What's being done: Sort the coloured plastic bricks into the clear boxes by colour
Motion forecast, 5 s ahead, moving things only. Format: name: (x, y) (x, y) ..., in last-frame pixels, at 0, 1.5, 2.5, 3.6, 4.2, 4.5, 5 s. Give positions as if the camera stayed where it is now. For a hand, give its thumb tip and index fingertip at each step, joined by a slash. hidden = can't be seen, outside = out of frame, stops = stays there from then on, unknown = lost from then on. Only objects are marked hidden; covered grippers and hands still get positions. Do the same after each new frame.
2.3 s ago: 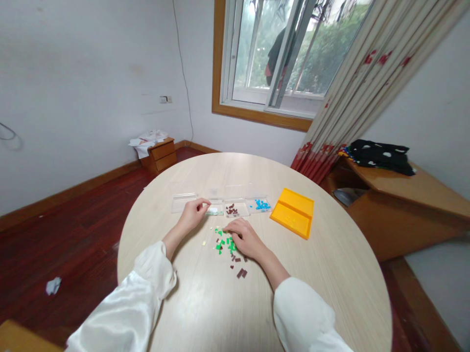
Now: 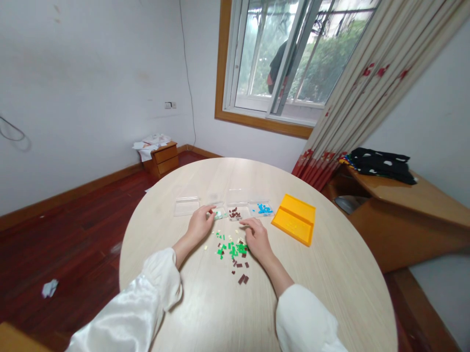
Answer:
left hand: (214, 214)/(217, 209) (215, 226)/(221, 227) (217, 236)/(219, 235) stops
right hand: (249, 229)/(239, 225) (252, 240)/(242, 242) stops

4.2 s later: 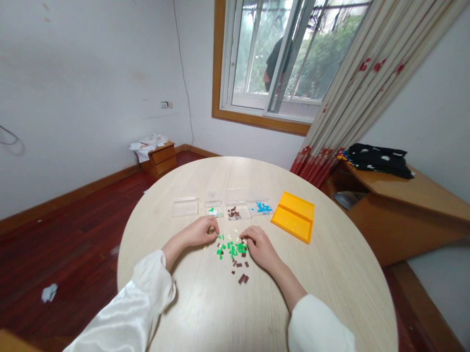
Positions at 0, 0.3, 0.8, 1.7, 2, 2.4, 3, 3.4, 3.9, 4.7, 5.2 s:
small green brick: (218, 236) (218, 236) (218, 236) (218, 236) (218, 236) (217, 235) (217, 234) (217, 232) (210, 207) hidden hidden
left hand: (214, 235)/(219, 237) (215, 233)/(218, 235) (215, 235)/(218, 237) (214, 236)/(219, 238) (214, 235)/(218, 237) (214, 236)/(218, 237) (217, 235)/(218, 236) (217, 233)/(218, 234) (207, 208)/(211, 208) (221, 237)/(226, 235) (221, 237)/(225, 238)

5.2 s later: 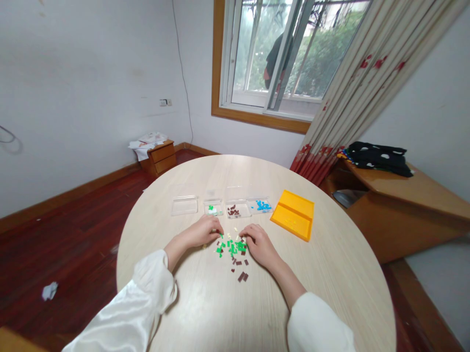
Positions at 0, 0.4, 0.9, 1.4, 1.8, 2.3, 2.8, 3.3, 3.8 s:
small green brick: (222, 236) (222, 235) (221, 228) (212, 211) hidden hidden hidden hidden hidden
left hand: (221, 235)/(224, 237) (222, 234)/(223, 236) (219, 226)/(220, 228) (207, 207)/(209, 196) (214, 213)/(209, 222) (225, 236)/(227, 240) (228, 245)/(228, 246) (229, 241)/(229, 243) (229, 240)/(233, 240)
right hand: (249, 237)/(240, 239) (249, 237)/(239, 239) (249, 237)/(239, 239) (249, 237)/(239, 239) (249, 237)/(239, 237) (242, 241)/(230, 244) stops

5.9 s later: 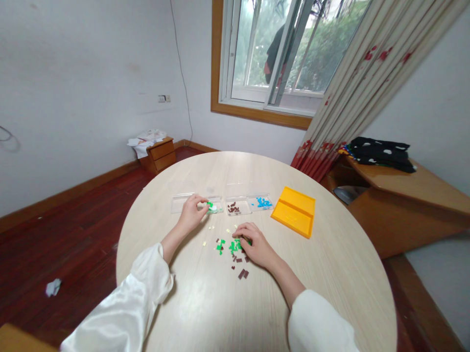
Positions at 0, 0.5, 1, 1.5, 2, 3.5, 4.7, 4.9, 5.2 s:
green plastic brick: hidden (236, 240) (236, 240) (236, 240) (233, 240) (231, 238) (210, 205) stops
left hand: (208, 205)/(209, 203) (210, 205)/(208, 213) (223, 230)/(221, 235) (231, 237)/(242, 237) (229, 239)/(237, 242) (231, 241)/(234, 240) (209, 204)/(211, 206) stops

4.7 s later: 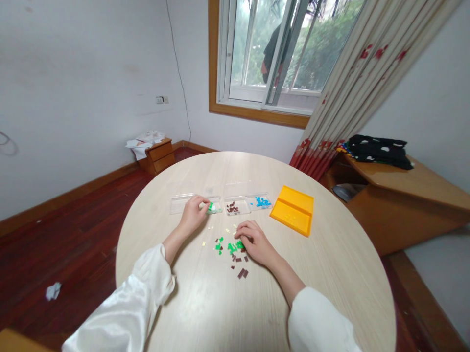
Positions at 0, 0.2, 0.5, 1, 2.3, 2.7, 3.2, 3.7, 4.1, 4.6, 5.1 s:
small green brick: (221, 239) (221, 239) (221, 239) (221, 239) (222, 238) (220, 222) (208, 206) (208, 205) (210, 207) hidden hidden
left hand: (208, 204)/(210, 206) (209, 204)/(211, 204) (210, 206)/(212, 206) (222, 242)/(227, 237) (218, 239)/(223, 242) (218, 224)/(221, 225) (207, 207)/(209, 206) (206, 207)/(210, 200) (207, 208)/(210, 202) (220, 220)/(215, 227) (222, 231)/(222, 235)
right hand: (242, 235)/(235, 241) (242, 237)/(235, 244) (243, 237)/(236, 244) (243, 237)/(236, 244) (242, 238)/(236, 243) (244, 234)/(236, 238) (244, 234)/(233, 232) (242, 235)/(231, 232) (240, 243)/(233, 248) (237, 240)/(225, 235) (235, 240)/(224, 237)

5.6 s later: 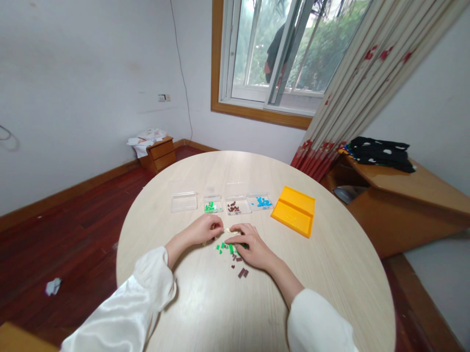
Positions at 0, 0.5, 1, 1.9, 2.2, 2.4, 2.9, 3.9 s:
flat green brick: (231, 245) (230, 242) (231, 234) (210, 206) stops
left hand: (222, 230)/(222, 234) (224, 230)/(221, 236) (230, 235)/(226, 238) (210, 210)/(210, 212) (208, 210)/(209, 210) (208, 210)/(209, 208) (209, 209)/(211, 208) (214, 219)/(209, 227)
right hand: (237, 245)/(224, 245) (234, 243)/(229, 244) (235, 234)/(234, 238) (244, 237)/(239, 236) (244, 235)/(240, 234) (243, 235)/(240, 234) (243, 232)/(241, 236) (253, 219)/(250, 218)

